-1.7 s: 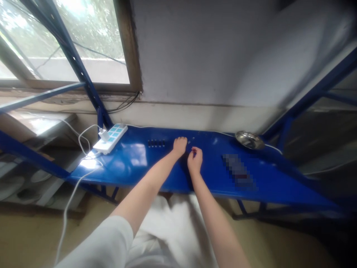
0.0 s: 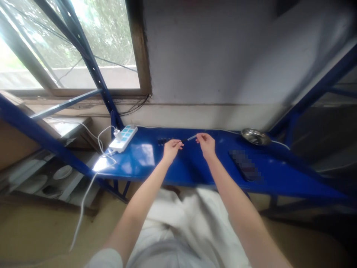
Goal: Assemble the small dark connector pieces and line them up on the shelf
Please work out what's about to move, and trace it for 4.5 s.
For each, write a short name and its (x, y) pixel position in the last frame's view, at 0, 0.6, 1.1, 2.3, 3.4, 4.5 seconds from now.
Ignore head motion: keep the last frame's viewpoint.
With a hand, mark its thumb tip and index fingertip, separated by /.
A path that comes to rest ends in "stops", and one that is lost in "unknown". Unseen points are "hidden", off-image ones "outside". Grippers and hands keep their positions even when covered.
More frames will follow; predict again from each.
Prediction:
dark metal bolt: (192, 138) (192, 137) (188, 140) (176, 139) stops
left hand: (182, 143)/(181, 142) (182, 142)/(181, 141) (185, 140)/(183, 139) (175, 139)/(176, 139) (162, 148)/(164, 151) (162, 150)/(164, 153)
right hand: (198, 134)/(198, 136) (197, 134)/(198, 136) (193, 135)/(193, 136) (199, 149)/(197, 147) (199, 149)/(198, 148) (191, 149)/(191, 146)

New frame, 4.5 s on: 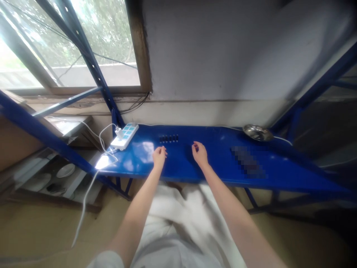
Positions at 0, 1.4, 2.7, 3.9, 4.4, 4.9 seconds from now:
dark metal bolt: (177, 138) (178, 137) (185, 134) (184, 131) (186, 134) (188, 134)
left hand: (163, 147)/(166, 150) (169, 142)/(169, 142) (181, 136)/(181, 134) (181, 130)/(180, 135) (182, 134)/(182, 133) (178, 131)/(175, 135)
right hand: (193, 146)/(192, 143) (179, 139)/(179, 140) (189, 127)/(195, 138) (189, 133)/(188, 134) (191, 129)/(192, 141) (190, 137)/(191, 138)

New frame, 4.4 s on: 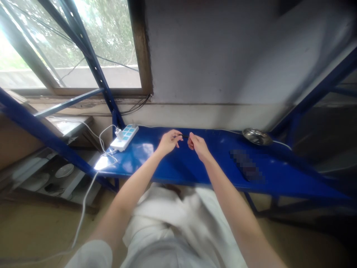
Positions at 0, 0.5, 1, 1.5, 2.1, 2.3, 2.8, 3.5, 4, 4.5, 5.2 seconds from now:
dark metal bolt: (186, 137) (188, 136) (182, 136) (183, 142) (194, 136) (197, 136) stops
dark metal bolt: (173, 140) (173, 140) (173, 140) (173, 140) (173, 140) (173, 140) (173, 140) (173, 140) (173, 140) (173, 140) (179, 145)
small dark nut: (181, 136) (176, 134) (180, 139) (181, 143) (193, 138) (196, 138) (196, 138) hidden hidden (195, 139) (195, 139)
left hand: (182, 137)/(181, 136) (178, 134)/(175, 138) (182, 138)/(179, 140) (182, 141)/(180, 142) (171, 149)/(172, 152) (170, 150)/(171, 152) (170, 150)/(171, 153) (170, 150)/(171, 153) (170, 150)/(171, 153) (170, 150)/(171, 153) (176, 146)/(173, 138)
right hand: (190, 132)/(191, 144) (189, 140)/(190, 140) (182, 141)/(182, 143) (180, 145)/(182, 146) (193, 138)/(195, 139) (196, 138)/(198, 139) (196, 139)/(197, 140) (199, 141)/(198, 140) (188, 143)/(189, 142) (173, 145)/(174, 143) (181, 148)/(181, 148)

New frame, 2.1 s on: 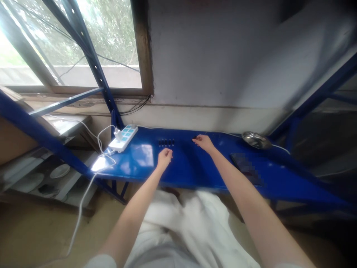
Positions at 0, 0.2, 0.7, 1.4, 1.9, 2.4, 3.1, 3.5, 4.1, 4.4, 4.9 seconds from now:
dark metal bolt: (173, 142) (173, 142) (173, 142) (173, 142) (173, 142) (173, 142) (179, 147) (182, 140) (184, 145) stops
small dark nut: (173, 141) (173, 141) (173, 141) (173, 141) (173, 141) (173, 141) (175, 141) (177, 141) (180, 143) stops
left hand: (171, 152)/(172, 154) (170, 152)/(171, 154) (170, 152)/(171, 155) (170, 152)/(171, 155) (170, 152)/(171, 155) (170, 152)/(170, 155) (176, 148)/(174, 140) (175, 142)/(176, 138) (179, 145)/(181, 142) (180, 144)/(181, 145) (178, 139)/(177, 152)
right hand: (193, 140)/(195, 142) (196, 141)/(198, 142) (196, 141)/(197, 142) (199, 144)/(197, 142) (188, 145)/(189, 144) (172, 147)/(174, 145) (182, 150)/(181, 150) (189, 139)/(188, 137) (194, 140)/(192, 152) (193, 140)/(192, 151) (191, 140)/(190, 151)

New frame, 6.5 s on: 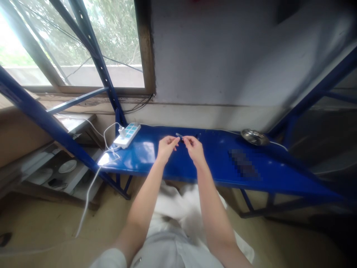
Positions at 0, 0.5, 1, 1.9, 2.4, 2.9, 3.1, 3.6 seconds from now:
dark metal bolt: (180, 136) (182, 139) (191, 136) (198, 139) (198, 139) (200, 139) (200, 139) hidden
left hand: (179, 138)/(177, 141) (179, 141)/(178, 144) (172, 142)/(172, 142) (170, 150)/(172, 151) (170, 150)/(172, 151) (170, 150)/(172, 152) (170, 150)/(172, 151) (175, 145)/(171, 134)
right hand: (185, 139)/(183, 139) (179, 145)/(178, 144) (184, 139)/(185, 141) (196, 140)/(197, 141) (196, 140)/(197, 141) (198, 142)/(198, 142) (198, 143)/(198, 142) (195, 142)/(196, 139)

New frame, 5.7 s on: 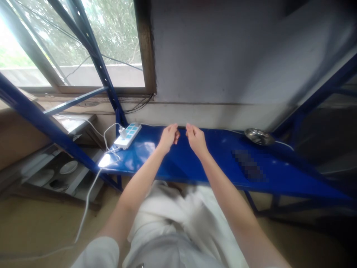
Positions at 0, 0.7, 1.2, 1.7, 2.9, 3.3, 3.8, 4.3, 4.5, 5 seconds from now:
dark metal bolt: (182, 127) (178, 131) (182, 132) (194, 139) (202, 143) (202, 143) (204, 145) stops
dark metal bolt with nut: (169, 139) (169, 139) (169, 139) (169, 139) (169, 139) (169, 139) hidden hidden hidden (180, 137)
small dark nut: (178, 127) (179, 133) (179, 136) (191, 141) hidden hidden hidden hidden hidden hidden
left hand: (177, 124)/(177, 134) (179, 133)/(177, 137) (178, 134)/(180, 137) (174, 143)/(177, 144) (172, 150)/(175, 152) (172, 150)/(175, 152) (170, 142)/(169, 134) (171, 146)/(167, 133) (170, 144)/(168, 134) (175, 136)/(177, 136)
right hand: (188, 125)/(188, 136) (183, 134)/(182, 134) (180, 138)/(179, 138) (192, 140)/(193, 141) (201, 145)/(201, 144) (200, 144)/(201, 145) (203, 147)/(206, 143) (206, 148)/(205, 146) (206, 148)/(206, 147) (198, 138)/(197, 142)

